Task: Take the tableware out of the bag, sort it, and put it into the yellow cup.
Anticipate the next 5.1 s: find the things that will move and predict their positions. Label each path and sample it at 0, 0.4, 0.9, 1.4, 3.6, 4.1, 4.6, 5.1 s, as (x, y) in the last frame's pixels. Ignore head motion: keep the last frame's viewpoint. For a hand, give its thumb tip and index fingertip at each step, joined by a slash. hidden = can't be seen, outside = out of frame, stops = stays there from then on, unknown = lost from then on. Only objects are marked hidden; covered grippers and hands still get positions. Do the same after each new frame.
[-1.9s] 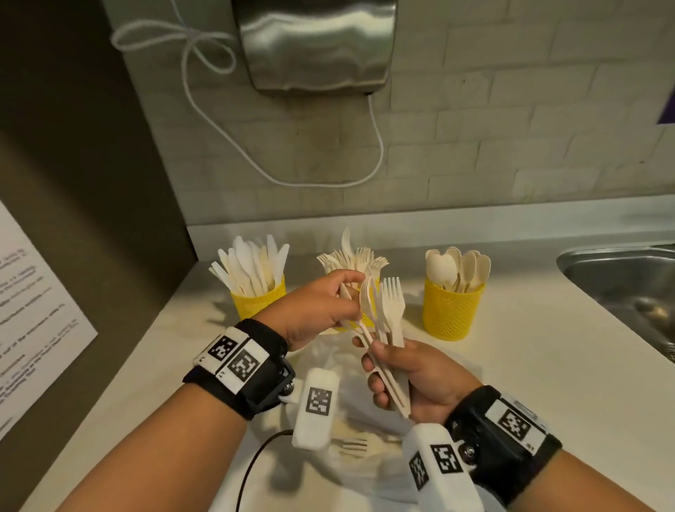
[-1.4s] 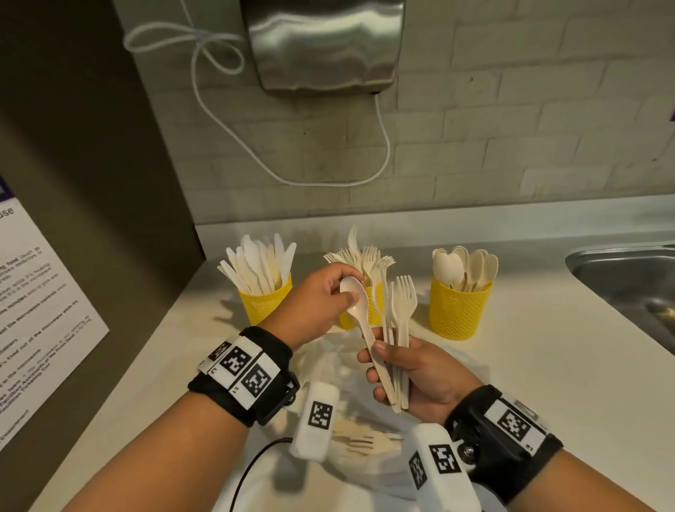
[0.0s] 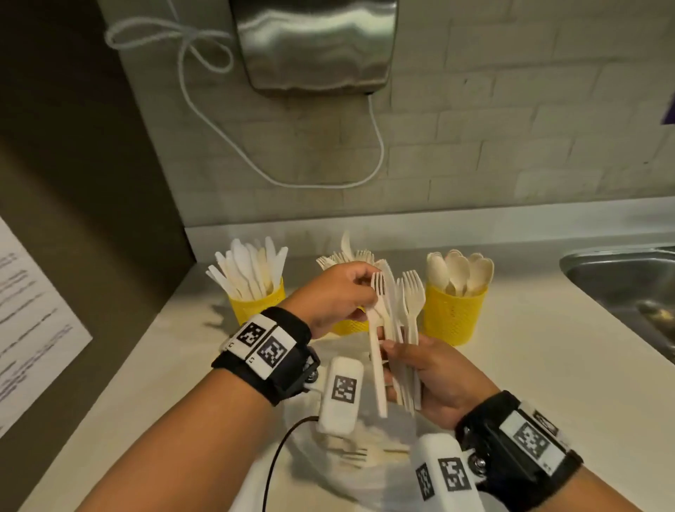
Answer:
bunch of white plastic cutlery: (401, 338) (375, 337) (392, 307) (366, 231) hidden hidden hidden hidden
white plastic knife: hidden hidden (281, 234) (236, 252) hidden hidden hidden hidden
bunch of white plastic knives and forks: hidden hidden (344, 437) (344, 437) (352, 457) (365, 475) outside (414, 372)
left hand: (375, 300)/(392, 288) (361, 296)/(373, 273) (255, 196)/(254, 189) (223, 223)/(226, 204) outside/(356, 505) (325, 486)/(319, 404) (333, 503)/(333, 420) (334, 491)/(331, 415)
right hand: (379, 344)/(370, 336) (353, 358)/(344, 350) (370, 324)/(365, 317) (354, 252)/(347, 240) (392, 481)/(376, 434) (403, 479)/(372, 440) outside/(395, 499) (387, 384)/(391, 346)

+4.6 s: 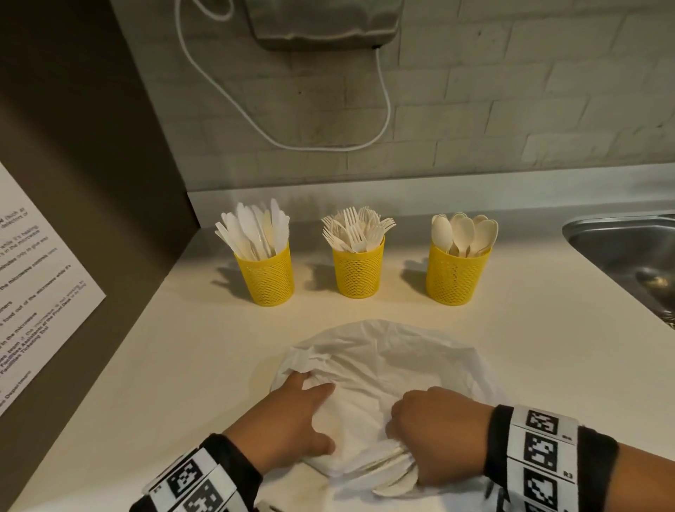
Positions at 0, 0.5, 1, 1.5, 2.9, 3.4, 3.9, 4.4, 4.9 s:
bunch of white plastic knives and forks: (382, 472) (425, 305) (408, 270) (383, 286) (462, 249) (444, 254) (394, 271) (383, 277) (396, 283)
white plastic fork: hidden hidden hidden (357, 280) (342, 162) hidden hidden hidden hidden
cream plastic knife: hidden hidden hidden hidden hidden hidden (372, 294) (362, 316) (240, 206)
left hand: (340, 440)/(339, 371) (341, 430)/(337, 367) (335, 382)/(337, 333) (379, 280)/(379, 272) (344, 140)/(343, 129) (376, 202)/(374, 210) (382, 263)/(388, 230) (361, 262)/(369, 246) (228, 158)/(228, 145)
right hand: (401, 458)/(396, 437) (393, 332)/(397, 298) (382, 315)/(384, 303) (357, 317)/(345, 293) (433, 252)/(426, 248) (411, 268)/(407, 260) (367, 288)/(356, 280) (357, 303)/(340, 295) (370, 300)/(356, 292)

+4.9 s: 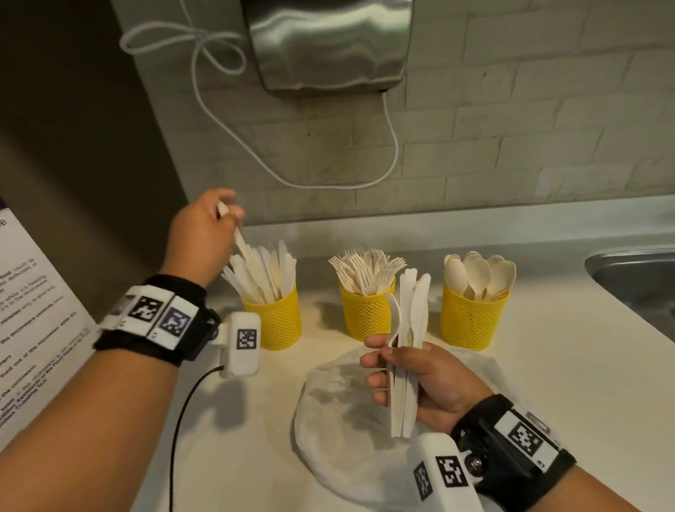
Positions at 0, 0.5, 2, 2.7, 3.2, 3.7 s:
left hand: (234, 205)/(234, 191) (377, 312)/(378, 287) unknown
right hand: (379, 353)/(365, 342) (367, 364)/(352, 356) unknown

